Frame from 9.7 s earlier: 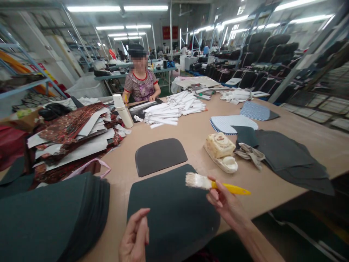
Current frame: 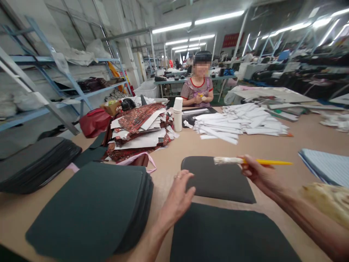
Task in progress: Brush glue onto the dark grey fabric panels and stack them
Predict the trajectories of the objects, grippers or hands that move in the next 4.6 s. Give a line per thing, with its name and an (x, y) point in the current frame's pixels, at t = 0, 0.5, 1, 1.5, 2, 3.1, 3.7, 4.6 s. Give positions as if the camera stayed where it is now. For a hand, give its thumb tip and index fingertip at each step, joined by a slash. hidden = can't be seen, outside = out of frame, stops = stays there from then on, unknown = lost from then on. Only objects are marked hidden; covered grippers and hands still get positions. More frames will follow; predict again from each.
yellow-handled glue brush: (250, 162) (198, 159) (193, 171) (194, 151) (193, 149) (216, 144) (243, 151) (278, 189)
left hand: (193, 188)/(195, 176) (213, 197)/(211, 190) (220, 207)/(217, 195) (215, 194)/(214, 189) (205, 186)/(206, 181) (197, 182)/(202, 175) (193, 179)/(202, 174) (194, 179)/(203, 174)
right hand: (244, 156)/(240, 158) (191, 161)/(192, 161) (188, 174)/(188, 175) (188, 151)/(191, 153) (189, 149)/(191, 152) (213, 147)/(212, 147) (239, 151)/(238, 151) (266, 186)/(264, 186)

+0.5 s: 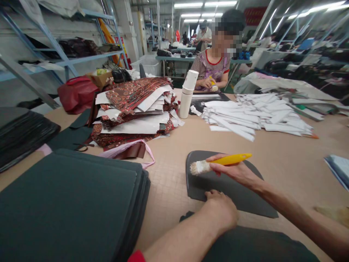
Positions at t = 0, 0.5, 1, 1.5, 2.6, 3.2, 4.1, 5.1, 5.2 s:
yellow-handled glue brush: (219, 162) (206, 176) (208, 147) (205, 143) (237, 140) (272, 152) (324, 212) (198, 155) (200, 148)
left hand: (232, 213)/(226, 200) (237, 223)/(230, 204) (235, 210)/(230, 199) (218, 194)/(217, 185) (206, 186)/(211, 176) (201, 182)/(211, 175) (203, 183)/(213, 175) (220, 200)/(220, 184) (220, 200)/(220, 185)
right hand: (210, 164)/(207, 163) (199, 179)/(198, 179) (200, 146)/(202, 149) (200, 143)/(202, 147) (233, 144)/(228, 143) (268, 152)/(262, 151) (306, 205)/(298, 202) (194, 157)/(194, 159) (196, 149)/(197, 152)

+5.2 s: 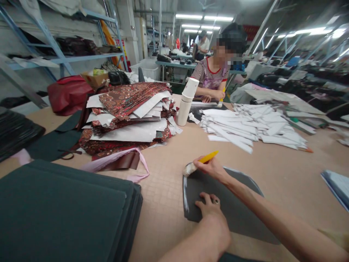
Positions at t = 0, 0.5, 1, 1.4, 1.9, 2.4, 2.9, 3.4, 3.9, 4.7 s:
yellow-handled glue brush: (200, 162) (232, 157) (220, 197) (211, 205) (274, 222) (344, 234) (337, 240) outside outside hidden
dark grey fabric panel: (226, 201) (226, 201) (226, 201) (226, 201) (226, 201) (226, 201) (226, 201) (231, 193) (297, 162) hidden
left hand: (221, 222)/(220, 203) (219, 217)/(220, 208) (199, 186)/(204, 178) (207, 190)/(204, 183) (195, 188)/(204, 181) (235, 222)/(237, 205) (232, 224)/(239, 210) (235, 223)/(242, 217) (266, 169)/(269, 164) unknown
right hand: (195, 163)/(196, 166) (224, 152)/(228, 161) (212, 194)/(218, 203) (204, 203)/(209, 211) (261, 216)/(268, 228) (331, 223)/outside (324, 232)/(331, 243) outside/(344, 234) outside unknown

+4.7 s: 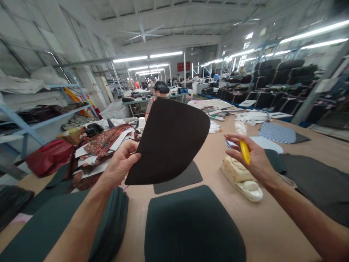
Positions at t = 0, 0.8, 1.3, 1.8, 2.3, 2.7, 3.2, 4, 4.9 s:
yellow-handled glue brush: (244, 144) (291, 189) (263, 213) (246, 216) (240, 217) (240, 217) (237, 216) (240, 218) (238, 221)
dark grey fabric panel: (169, 141) (199, 160) (195, 213) (191, 224) (191, 227) (190, 227) (187, 231) (190, 227) (192, 230)
left hand: (145, 156)/(140, 153) (90, 188)/(82, 178) (152, 247)/(140, 218) (153, 246)/(131, 220) (157, 241)/(138, 215) (157, 241)/(139, 215) (159, 239)/(141, 214) (160, 242)/(143, 214) (157, 246)/(144, 216)
right hand: (225, 151)/(227, 137) (250, 188)/(259, 167) (246, 216)/(242, 199) (230, 222)/(230, 200) (228, 224)/(227, 203) (226, 225)/(227, 203) (227, 225)/(225, 203) stops

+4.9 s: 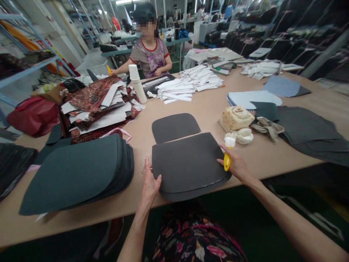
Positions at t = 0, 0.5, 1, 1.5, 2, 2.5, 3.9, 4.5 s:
yellow-handled glue brush: (228, 154) (227, 154) (233, 157) (235, 147) (231, 153) (230, 155) (206, 152) (187, 152)
dark grey fabric panel: (189, 163) (185, 164) (190, 156) (197, 141) (199, 140) (198, 141) (191, 166) (184, 162)
left hand: (161, 174)/(147, 157) (155, 175)/(167, 164) (173, 161)/(180, 155) (203, 133)/(204, 131) (204, 132)/(204, 133) (203, 133)/(204, 134) (139, 178)/(133, 178) (137, 180)/(132, 172)
right hand: (218, 159)/(219, 145) (219, 157)/(219, 145) (223, 159)/(222, 149) (226, 151)/(224, 148) (222, 156)/(220, 153) (221, 159)/(219, 154) (200, 166)/(196, 160) (183, 165)/(178, 160)

